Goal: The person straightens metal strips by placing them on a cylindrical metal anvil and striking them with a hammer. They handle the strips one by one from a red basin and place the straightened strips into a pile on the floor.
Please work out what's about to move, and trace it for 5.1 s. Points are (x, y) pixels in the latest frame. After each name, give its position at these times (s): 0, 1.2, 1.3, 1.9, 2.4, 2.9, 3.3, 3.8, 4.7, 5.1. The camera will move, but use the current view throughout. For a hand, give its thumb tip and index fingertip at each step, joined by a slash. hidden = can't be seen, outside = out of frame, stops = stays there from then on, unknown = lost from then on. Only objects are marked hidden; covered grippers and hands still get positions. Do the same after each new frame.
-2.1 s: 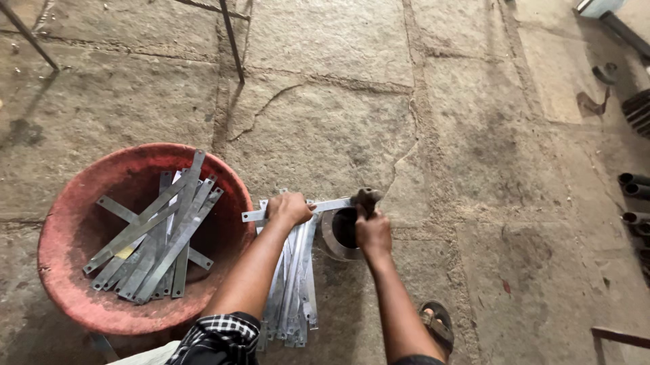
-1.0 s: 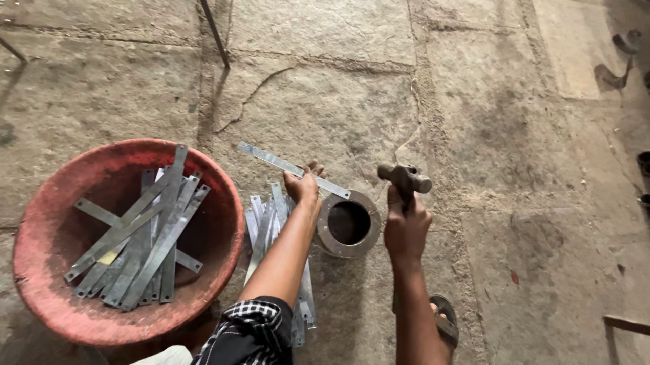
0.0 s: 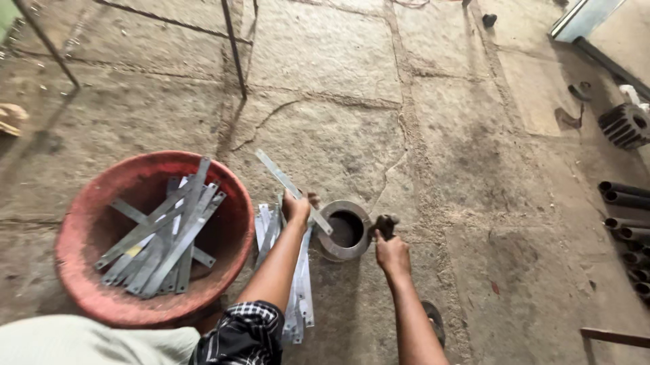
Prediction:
ball-peen hammer: (386, 228) (391, 240) (388, 242) (386, 207) (382, 204) (398, 205) (393, 197) (360, 208) (385, 236) (390, 239)
flat metal strip with end holes: hidden (169, 240) (218, 205) (303, 209) (303, 210) (314, 184) (307, 180) (302, 184) (296, 252) (289, 255)
left hand: (306, 193)/(301, 189) (175, 222)/(172, 222) (217, 203)/(216, 202) (317, 206)/(311, 204) (318, 207)/(312, 204) (320, 182)/(317, 182) (310, 175)/(306, 173) (307, 181)/(303, 179) (304, 242)/(298, 235) (234, 217)/(229, 208)
right hand: (377, 230)/(389, 244) (381, 244)/(391, 256) (380, 245)/(391, 258) (379, 209)/(378, 222) (376, 209)/(373, 213) (391, 207)/(388, 224) (385, 196)/(383, 206) (356, 210)/(359, 223) (378, 241)/(388, 251) (380, 244)/(390, 254)

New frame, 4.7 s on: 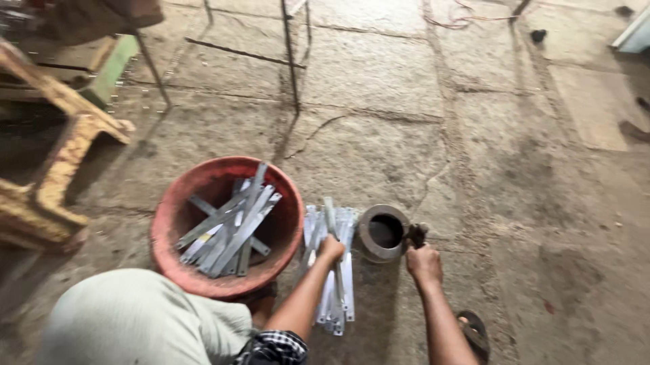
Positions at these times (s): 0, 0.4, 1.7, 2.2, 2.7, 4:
ball-peen hammer: (417, 236) (422, 239) (422, 198) (403, 213) (413, 211) (407, 210)
flat metal strip with end holes: (246, 234) (246, 234) (345, 211) (344, 210) (348, 208) (346, 203)
left hand: (342, 240)/(337, 234) (282, 213)/(278, 205) (360, 211)/(352, 209) (363, 210)/(354, 208) (360, 209)/(354, 206) (358, 201)/(353, 201)
right hand: (411, 240)/(420, 251) (413, 243)/(423, 255) (411, 200)/(411, 205) (398, 213)/(407, 222) (406, 213)/(418, 230) (400, 214)/(411, 223)

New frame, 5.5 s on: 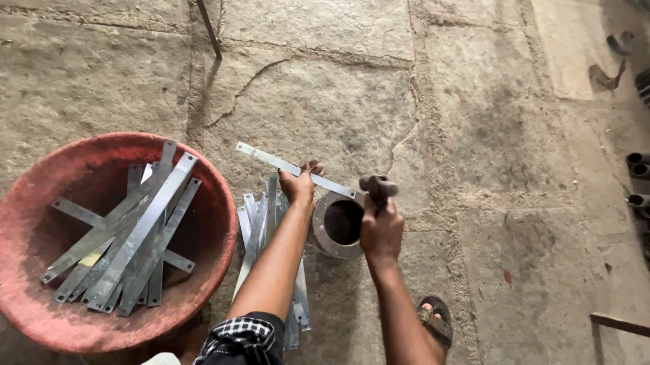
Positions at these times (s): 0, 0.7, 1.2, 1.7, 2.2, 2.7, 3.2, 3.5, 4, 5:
ball-peen hammer: (379, 192) (384, 221) (390, 235) (389, 237) (393, 213) (373, 199) (381, 198) (396, 188) (408, 205) (382, 183)
flat metal strip with end holes: (297, 170) (288, 226) (277, 247) (277, 247) hidden hidden hidden hidden hidden hidden
flat metal strip with end holes: (142, 231) (142, 231) (142, 231) (208, 200) (299, 196) (298, 195) (297, 194) (299, 194) (297, 154) (290, 170)
left hand: (309, 164)/(297, 161) (304, 225)/(286, 213) (187, 220)/(172, 211) (218, 195)/(217, 184) (297, 197)/(298, 189) (290, 197)/(297, 189) (290, 197)/(295, 189) (291, 196)/(297, 188) (304, 158)/(300, 154) (309, 166)/(300, 176)
right hand: (370, 198)/(373, 204) (375, 229)/(383, 238) (381, 239)/(389, 245) (380, 242)/(386, 249) (382, 218)/(388, 214) (373, 203)/(381, 198) (383, 211)/(389, 204) (389, 196)/(393, 187) (400, 208)/(409, 210) (377, 195)/(376, 191)

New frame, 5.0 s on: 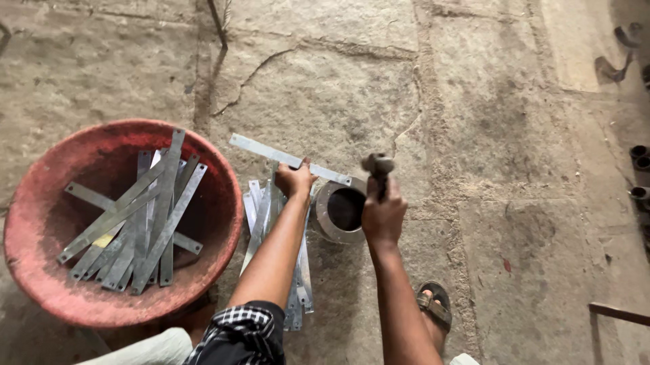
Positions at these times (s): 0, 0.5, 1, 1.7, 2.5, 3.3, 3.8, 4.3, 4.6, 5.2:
ball-peen hammer: (379, 170) (385, 199) (391, 210) (392, 217) (391, 204) (377, 188) (391, 188) (416, 186) (403, 178) (371, 186)
flat metal strip with end holes: (290, 160) (286, 168) (285, 225) (283, 227) hidden hidden hidden hidden hidden hidden
flat metal strip with end holes: (170, 228) (170, 228) (170, 228) (172, 219) (302, 185) (300, 181) (299, 180) (300, 163) stops
left hand: (309, 157)/(301, 166) (305, 166)/(296, 171) (297, 225)/(292, 222) (167, 215)/(164, 214) (318, 188)/(304, 181) (320, 182)/(299, 182) (314, 184)/(298, 182) (309, 162)/(295, 155) (306, 159)/(296, 160) (308, 162)/(298, 162)
right hand: (373, 182)/(373, 179) (377, 204)/(384, 201) (382, 216)/(390, 215) (385, 223)/(390, 226) (384, 211)/(389, 213) (378, 187)/(376, 195) (384, 194)/(386, 203) (409, 192)/(405, 200) (394, 187)/(395, 185) (368, 192)/(371, 192)

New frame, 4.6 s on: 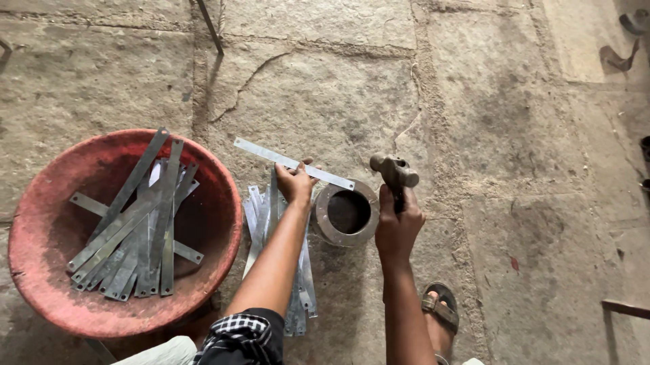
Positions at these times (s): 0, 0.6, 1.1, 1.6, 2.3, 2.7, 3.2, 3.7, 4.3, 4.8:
ball-peen hammer: (395, 177) (365, 186) (381, 216) (390, 232) (393, 240) (394, 234) (407, 170) (379, 173) (391, 200) (392, 199)
flat metal strip with end holes: (295, 164) (294, 164) (290, 200) (282, 226) (282, 226) hidden hidden hidden hidden hidden
flat metal strip with end holes: (166, 213) (166, 213) (166, 213) (166, 213) (197, 173) (302, 175) (300, 176) (300, 175) (272, 133) (292, 144)
left hand: (301, 161)/(291, 161) (304, 164)/(294, 164) (297, 201)/(284, 195) (238, 200)/(227, 199) (210, 174)/(197, 158) (298, 179)/(310, 167) (292, 181)/(307, 171) (289, 180)/(306, 170) (280, 136)/(283, 126) (313, 146)/(302, 136)
right hand: (386, 187)/(388, 184) (363, 192)/(366, 192) (373, 224)/(383, 225) (381, 237)/(389, 241) (385, 243)/(391, 245) (385, 239)/(390, 242) (397, 186)/(418, 167) (371, 187)/(377, 168) (383, 208)/(403, 196) (385, 208)/(405, 196)

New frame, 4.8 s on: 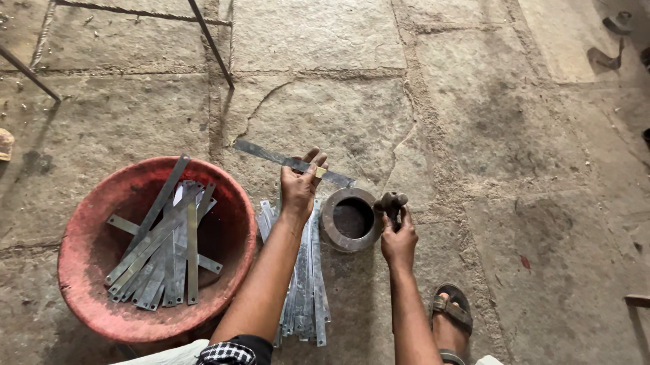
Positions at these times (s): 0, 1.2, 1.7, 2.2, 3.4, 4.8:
ball-peen hammer: (392, 208) (364, 186) (389, 225) (396, 226) (398, 212) (411, 194)
flat metal strip with end holes: (295, 164) (293, 180) (294, 242) (293, 247) hidden hidden
flat metal strip with end holes: (192, 251) (192, 251) (192, 251) (192, 251) (311, 205) (298, 173)
left hand: (314, 165)/(304, 157) (315, 182)/(304, 178) (314, 259)/(303, 235) (236, 229)/(220, 226) (315, 207)/(296, 204) (328, 174)/(317, 173)
right hand: (386, 216)/(404, 203) (370, 205)/(371, 179) (383, 235)/(393, 210) (388, 236)/(407, 216) (392, 219)/(407, 207) (406, 201)/(421, 188)

